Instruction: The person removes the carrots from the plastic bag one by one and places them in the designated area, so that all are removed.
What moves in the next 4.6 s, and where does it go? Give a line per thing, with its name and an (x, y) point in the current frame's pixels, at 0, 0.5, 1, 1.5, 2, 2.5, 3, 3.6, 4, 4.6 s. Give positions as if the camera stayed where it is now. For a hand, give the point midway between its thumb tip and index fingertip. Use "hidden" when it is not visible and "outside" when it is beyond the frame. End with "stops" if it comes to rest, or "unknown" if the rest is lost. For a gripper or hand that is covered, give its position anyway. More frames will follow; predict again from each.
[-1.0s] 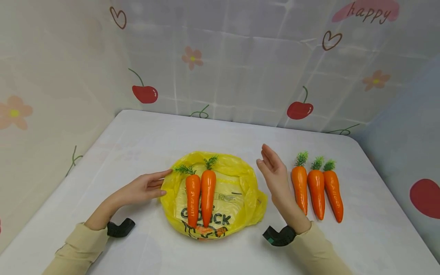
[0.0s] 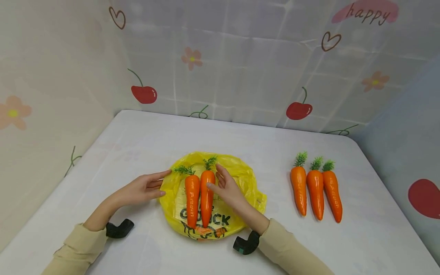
orange toy carrot with green top: (208, 193) (207, 193) (207, 193) (206, 193) (208, 192) (209, 190) (213, 186) (233, 183) (253, 181) (274, 182)
right hand: (214, 173) (211, 177) (208, 177) (207, 178) (207, 177) (209, 175) (214, 172) (234, 168) (255, 167) (279, 168)

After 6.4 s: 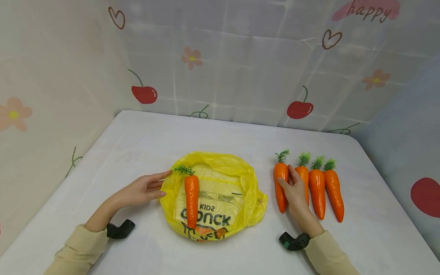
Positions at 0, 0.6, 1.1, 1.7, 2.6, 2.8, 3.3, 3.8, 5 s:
orange toy carrot with green top: (192, 199) (192, 199) (192, 199) (192, 199) (191, 198) (191, 198) (193, 199) (194, 199) (234, 187)
right hand: (287, 171) (292, 167) (273, 158) (209, 171) (191, 184) (192, 184) (194, 184) (195, 184) (236, 171)

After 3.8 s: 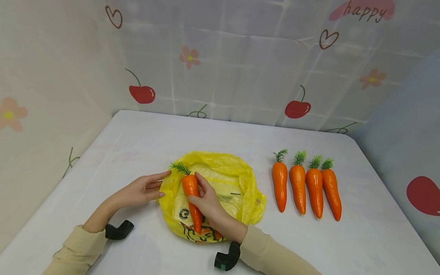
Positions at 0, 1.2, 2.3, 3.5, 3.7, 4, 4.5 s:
orange toy carrot with green top: (192, 199) (232, 187) (269, 183) (266, 186) (268, 185) (268, 184) (264, 184)
right hand: (193, 184) (235, 171) (272, 169) (271, 173) (272, 172) (273, 172) (276, 169)

